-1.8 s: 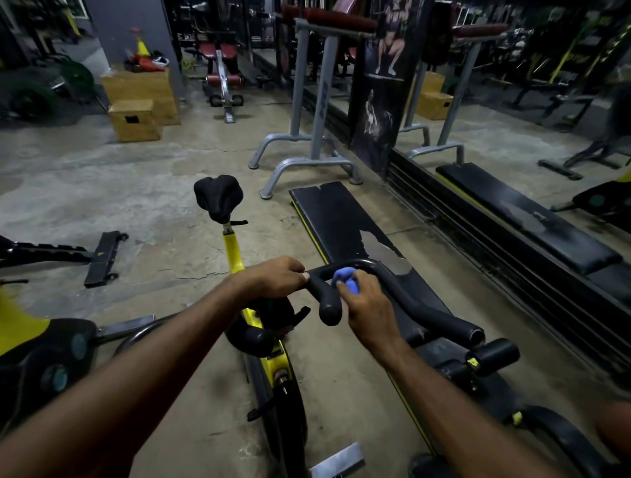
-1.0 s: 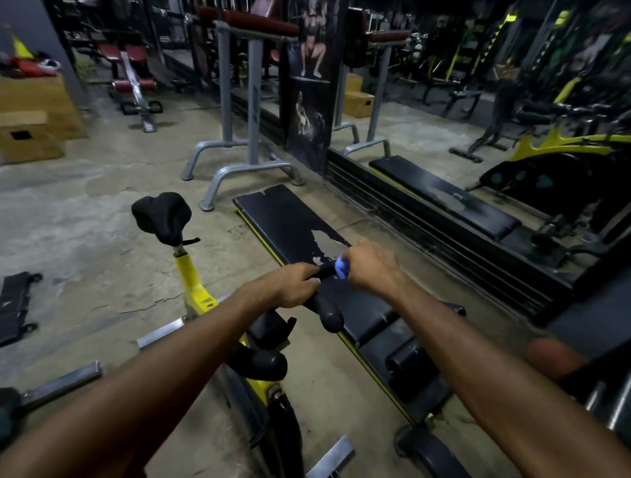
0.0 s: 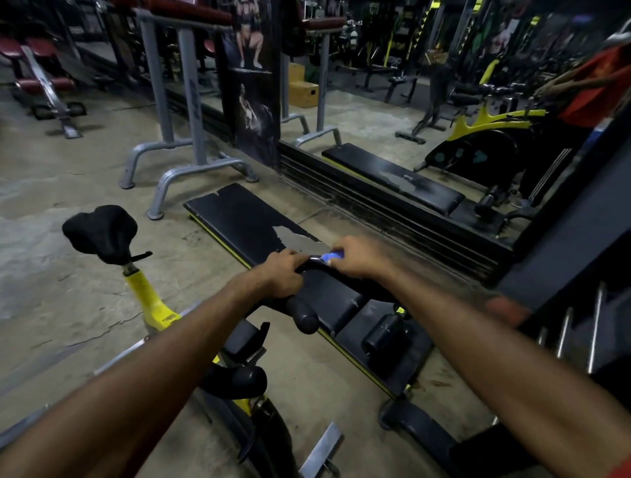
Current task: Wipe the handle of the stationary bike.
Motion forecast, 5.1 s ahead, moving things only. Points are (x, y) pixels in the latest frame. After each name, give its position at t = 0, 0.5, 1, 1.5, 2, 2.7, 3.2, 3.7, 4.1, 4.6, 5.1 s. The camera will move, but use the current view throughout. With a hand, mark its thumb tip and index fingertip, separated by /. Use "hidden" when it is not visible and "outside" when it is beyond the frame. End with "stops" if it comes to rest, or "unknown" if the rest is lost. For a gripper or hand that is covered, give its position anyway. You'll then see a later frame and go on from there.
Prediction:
blue towel: (331, 257) (339, 266) (339, 266) (347, 272) (401, 291) (427, 297) (398, 294) (324, 289) (355, 298) (397, 316) (420, 319)
left hand: (297, 280)/(311, 258) (296, 276)/(324, 258) (289, 280)/(315, 263) (305, 279)/(331, 262) (333, 290)/(366, 280) (362, 308)/(384, 303) (327, 320)/(321, 297) (319, 297)/(307, 308) (310, 292)/(302, 286) (391, 312)/(399, 287) (396, 324)/(408, 282)
right hand: (328, 263)/(333, 265) (352, 290)/(340, 286) (347, 296)/(333, 280) (351, 289)/(342, 283) (407, 297)/(391, 289) (424, 316)/(421, 294) (401, 286)/(392, 280) (331, 280)/(314, 285) (350, 288)/(345, 288) (392, 293)/(372, 296) (419, 296)/(405, 294)

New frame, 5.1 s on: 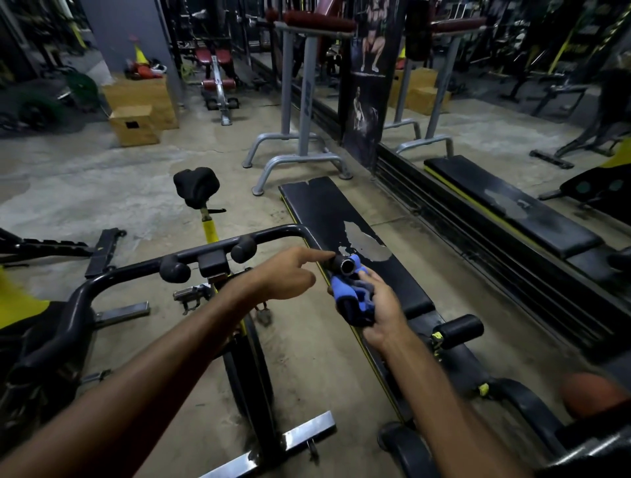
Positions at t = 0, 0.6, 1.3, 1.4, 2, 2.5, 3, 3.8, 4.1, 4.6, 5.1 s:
blue towel: (352, 295) (347, 273) (267, 301) (272, 275) (235, 274) (208, 253) (230, 289) (224, 292) (223, 292) (229, 296) (238, 285)
left hand: (304, 278)/(339, 253) (261, 275)/(265, 253) (195, 269)/(199, 251) (194, 269)/(195, 255) (189, 278)/(191, 257) (182, 279)/(187, 254) (183, 277)/(188, 254) (178, 275)/(177, 254) (180, 284)/(173, 257) (185, 302)/(183, 273) (183, 300)/(184, 268)
right hand: (357, 274)/(347, 268) (344, 292)/(340, 281) (270, 293)/(266, 278) (272, 271)/(274, 259) (239, 274)/(232, 269) (215, 275)/(200, 262) (236, 310)/(226, 303) (228, 307)/(224, 288) (229, 301)/(226, 285) (237, 306)/(231, 292) (243, 293)/(236, 286)

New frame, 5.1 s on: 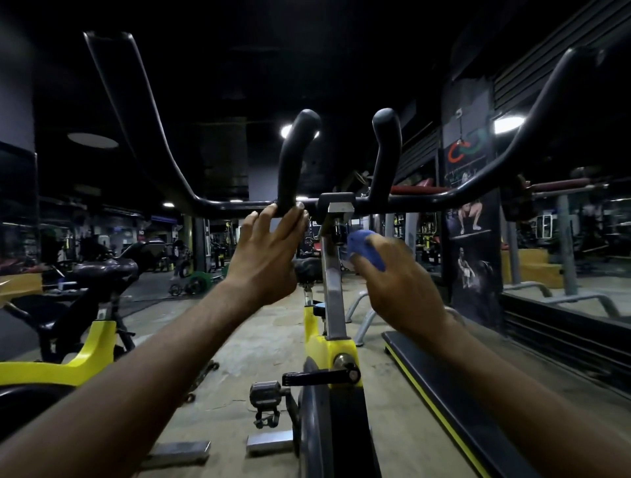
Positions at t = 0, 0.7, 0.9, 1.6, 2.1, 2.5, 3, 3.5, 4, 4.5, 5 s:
blue towel: (364, 248) (372, 251) (375, 253) (398, 271) (333, 291) (318, 271) (327, 268) (336, 265) (335, 284) (326, 316) (321, 322)
left hand: (284, 268)/(300, 213) (291, 275)/(307, 218) (300, 269)/(308, 218) (289, 265)/(304, 215) (278, 271)/(299, 218) (286, 262)/(299, 214) (287, 265)/(298, 218) (282, 270)/(302, 219) (281, 273)/(304, 224) (291, 338)/(309, 332) (293, 367)/(315, 365)
right hand: (369, 268)/(360, 253) (383, 259)/(373, 238) (384, 260)/(376, 236) (396, 262)/(397, 252) (348, 302)/(338, 285) (333, 294)/(322, 273) (302, 292)/(310, 297) (346, 271)/(336, 247) (342, 291)/(330, 270) (340, 332)/(324, 324) (332, 338)/(320, 334)

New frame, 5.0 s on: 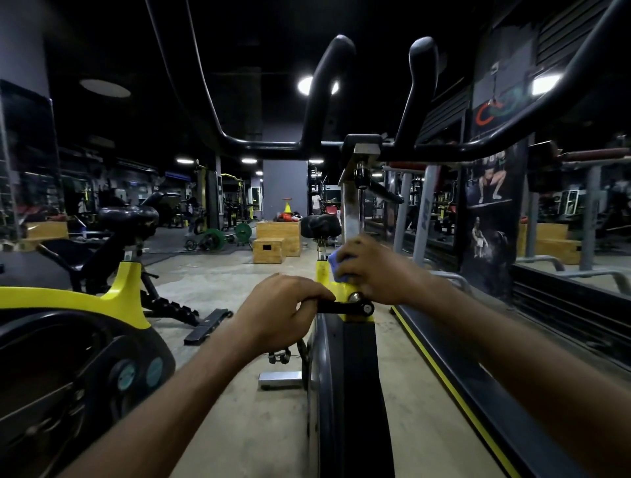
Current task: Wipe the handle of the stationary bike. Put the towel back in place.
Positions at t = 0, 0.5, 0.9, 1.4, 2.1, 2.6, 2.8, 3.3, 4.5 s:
blue towel: (338, 264) (348, 253) (368, 269) (368, 239) (364, 227) (396, 271) (433, 272) outside hidden
left hand: (313, 296)/(333, 298) (314, 326)/(335, 297) (318, 332)/(332, 297) (319, 333)/(334, 302) (316, 338)/(332, 300) (325, 319)/(328, 305) (338, 300)/(338, 293) (601, 69)/(610, 52) unknown
right hand: (348, 279)/(337, 275) (362, 253)/(347, 249) (370, 263)/(362, 251) (368, 229)/(359, 218) (331, 258)/(338, 263) (398, 265)/(382, 250) (431, 260)/(426, 250) outside unknown

